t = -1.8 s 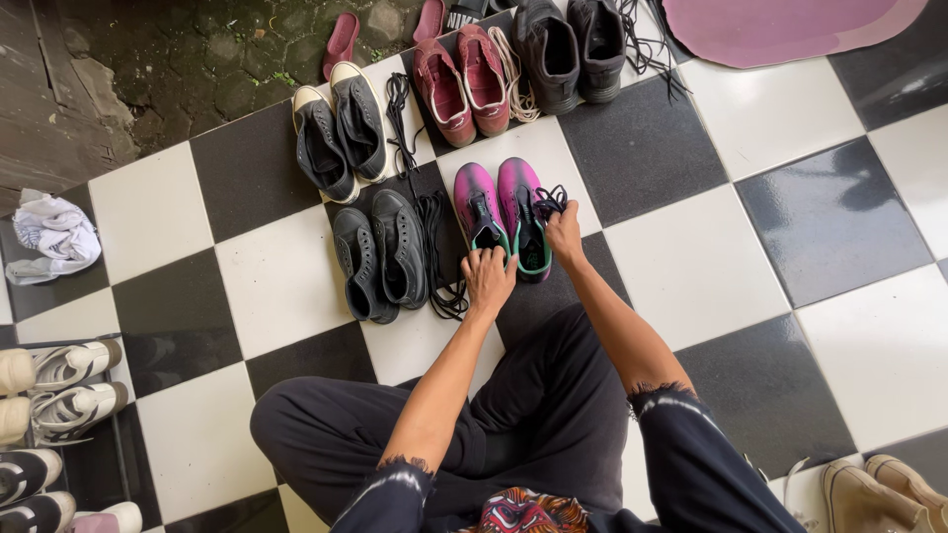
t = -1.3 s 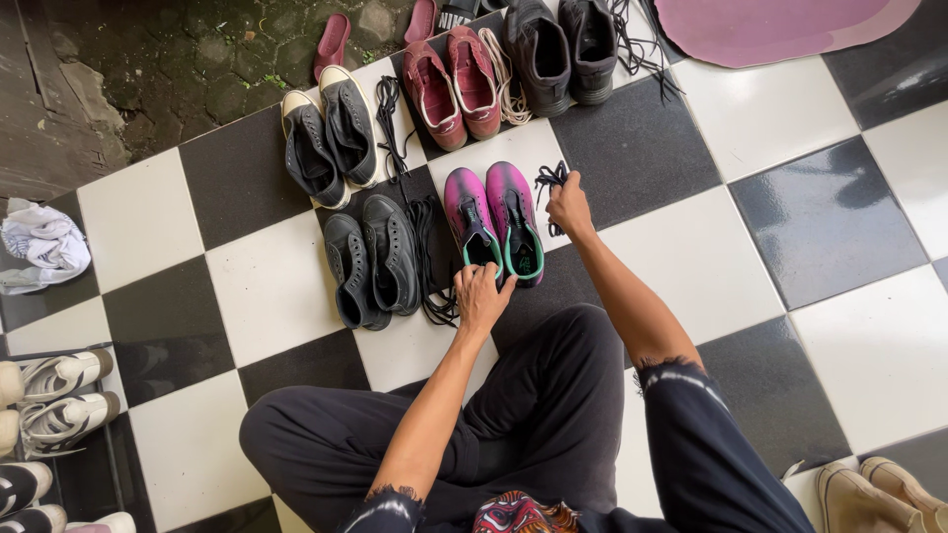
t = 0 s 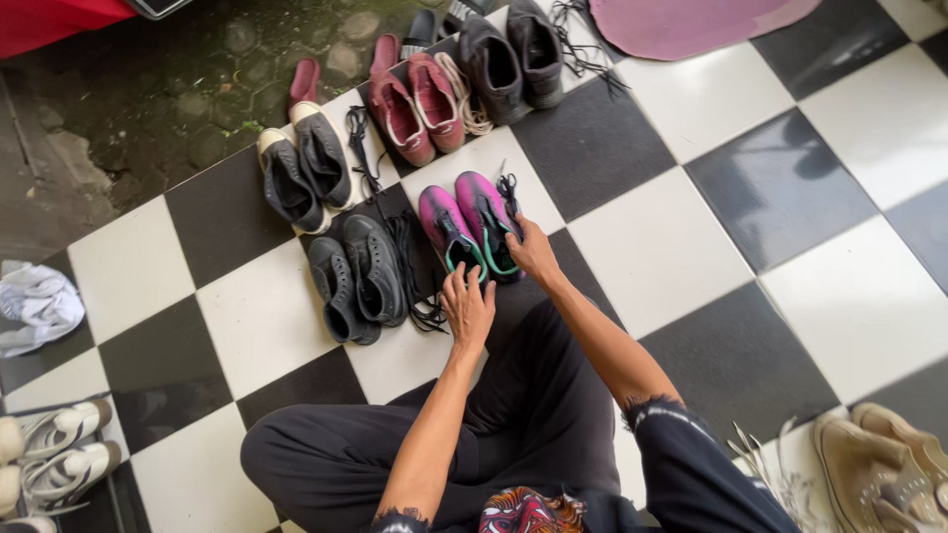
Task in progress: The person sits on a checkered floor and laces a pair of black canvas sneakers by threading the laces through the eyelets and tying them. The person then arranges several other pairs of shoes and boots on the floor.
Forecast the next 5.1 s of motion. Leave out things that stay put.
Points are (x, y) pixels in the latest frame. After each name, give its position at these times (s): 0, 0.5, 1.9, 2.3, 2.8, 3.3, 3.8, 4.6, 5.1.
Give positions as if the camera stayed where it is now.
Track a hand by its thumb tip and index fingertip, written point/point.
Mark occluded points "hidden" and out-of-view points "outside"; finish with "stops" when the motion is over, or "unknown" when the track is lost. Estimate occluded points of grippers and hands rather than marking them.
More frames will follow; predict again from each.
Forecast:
tan high-top sneaker, left shoe: (904, 441) (904, 441) (904, 441) (945, 415) (910, 311) (587, 173) (544, 185) (538, 185) (534, 182)
tan high-top sneaker, right shoe: (864, 477) (864, 477) (864, 477) (893, 440) (909, 362) (635, 180) (585, 177) stops
white shoelace bundle: (773, 477) (773, 477) (773, 477) (790, 446) (808, 476) (803, 399) (707, 200) (622, 133) (621, 150)
left hand: (491, 284)/(477, 269) (668, 292)/(671, 279) (899, 387)/outside (908, 377)/(916, 374) (847, 307)/(853, 304) (611, 191)/(602, 186) (566, 197)/(558, 201) (581, 207)/(553, 208) (584, 207)/(550, 198)
right hand: (509, 235)/(520, 214) (734, 329)/(742, 315) (800, 471)/(814, 463) (796, 468)/(811, 460) (814, 496)/(832, 489) (823, 408)/(831, 411) (728, 171)/(727, 180) (628, 135)/(638, 130) (617, 151)/(641, 133)

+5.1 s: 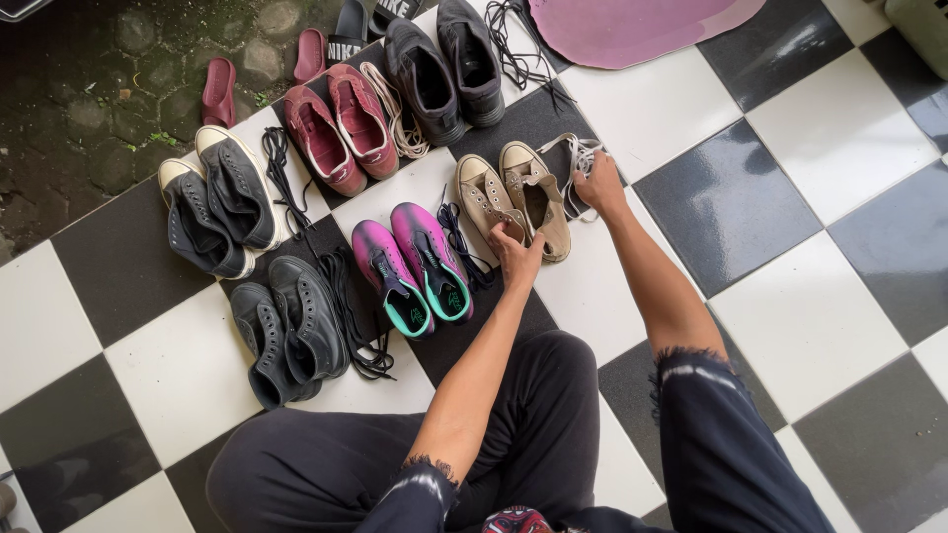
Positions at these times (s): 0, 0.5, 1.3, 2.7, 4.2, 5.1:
tan high-top sneaker, left shoe: (487, 207) (509, 221) stops
tan high-top sneaker, right shoe: (535, 198) (538, 198) (566, 190) stops
white shoelace bundle: (579, 166) (607, 182) stops
all-black canvas sneaker, left shoe: (264, 345) (264, 345) (264, 345) (264, 345) (291, 388) (282, 388)
all-black canvas sneaker, right shoe: (308, 318) (308, 318) (308, 318) (308, 318) (306, 395) (297, 394)
long black shoelace: (355, 323) (355, 323) (355, 323) (355, 323) (355, 323) (371, 306)
left hand: (541, 234)/(505, 223) (519, 289)/(489, 268) (343, 420)/(320, 408) (340, 453)/(310, 431) (327, 434)/(312, 432) (367, 415)/(339, 383)
right hand: (575, 168)/(599, 148) (545, 246)/(569, 209) (452, 351)/(441, 326) (429, 467)/(422, 447) (359, 446)/(343, 419) (391, 324)/(407, 319)

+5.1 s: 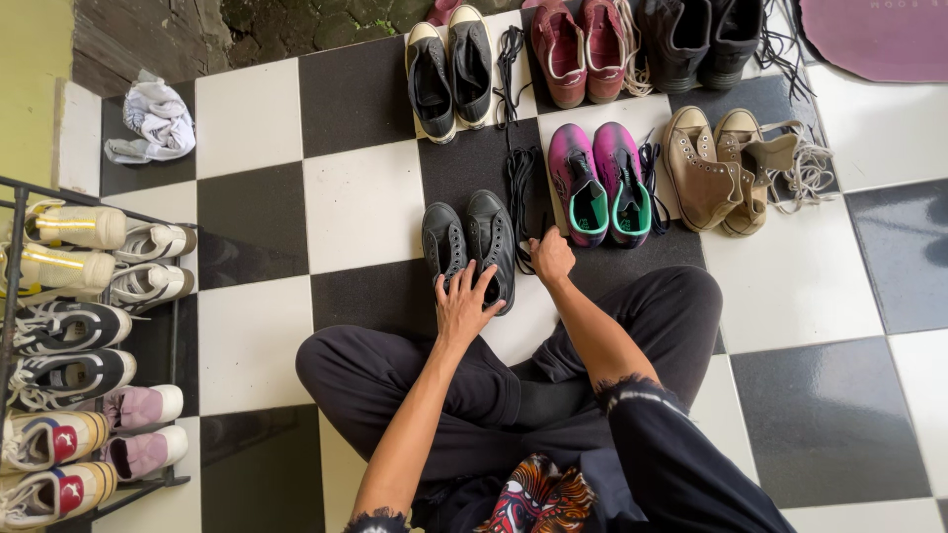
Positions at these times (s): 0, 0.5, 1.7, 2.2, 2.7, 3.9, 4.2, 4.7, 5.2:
long black shoelace: (524, 215) (526, 208) (522, 221) (518, 231) (451, 190) (556, 256) (531, 285) (540, 301) (543, 292)
left hand: (502, 304)/(491, 265) (495, 276)/(476, 249) (503, 285)/(482, 243) (523, 203)/(512, 170) (292, 151)/(314, 162) (498, 262)/(501, 245) (575, 326)/(578, 328) (544, 358)/(552, 363) (513, 264)/(511, 251)
right hand: (533, 239)/(548, 240) (538, 225)/(542, 225) (535, 215)/(543, 219) (516, 214)/(531, 221) (625, 220)/(627, 232) (596, 280)/(584, 256) (527, 263)/(515, 285) (540, 225)/(530, 245) (528, 205)/(515, 222)

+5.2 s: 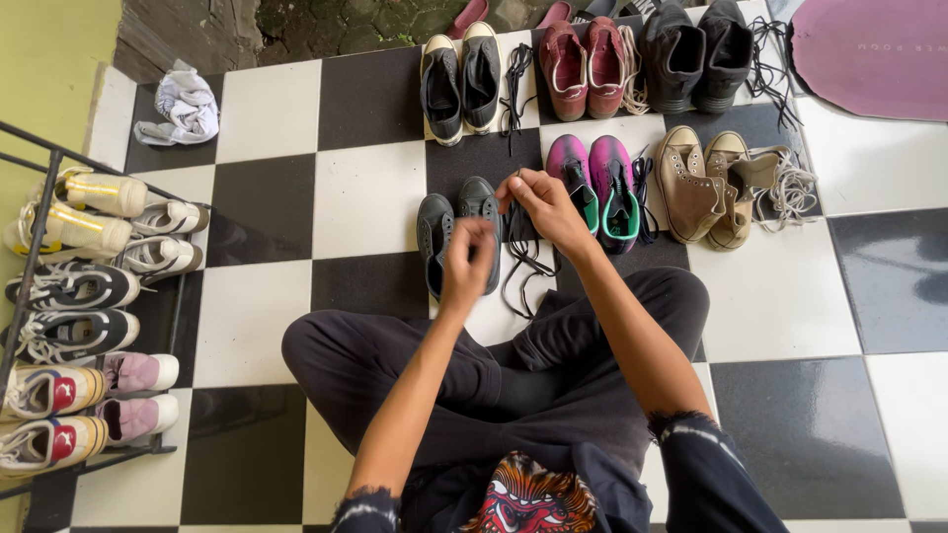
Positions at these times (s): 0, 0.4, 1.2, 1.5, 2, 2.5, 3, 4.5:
all-black canvas sneaker, right shoe: (481, 231) (481, 231) (476, 208) (480, 217) (479, 220) (479, 219) (478, 219) (468, 187)
long black shoelace: (520, 259) (517, 252) (506, 243) (505, 250) (504, 251) (504, 252) (504, 252) (474, 171)
left hand: (495, 236)/(494, 224) (502, 180)/(504, 177) (469, 190)/(465, 180) (473, 203)/(475, 188) (478, 198)/(477, 189) (478, 196)/(477, 187) (477, 196)/(476, 187) (425, 102)/(419, 102)
right hand: (510, 179)/(499, 196) (498, 188)/(498, 207) (496, 183)/(498, 183) (494, 185)/(496, 184) (492, 184)/(495, 183) (487, 184)/(489, 184) (485, 184)/(490, 183) (464, 132)/(461, 115)

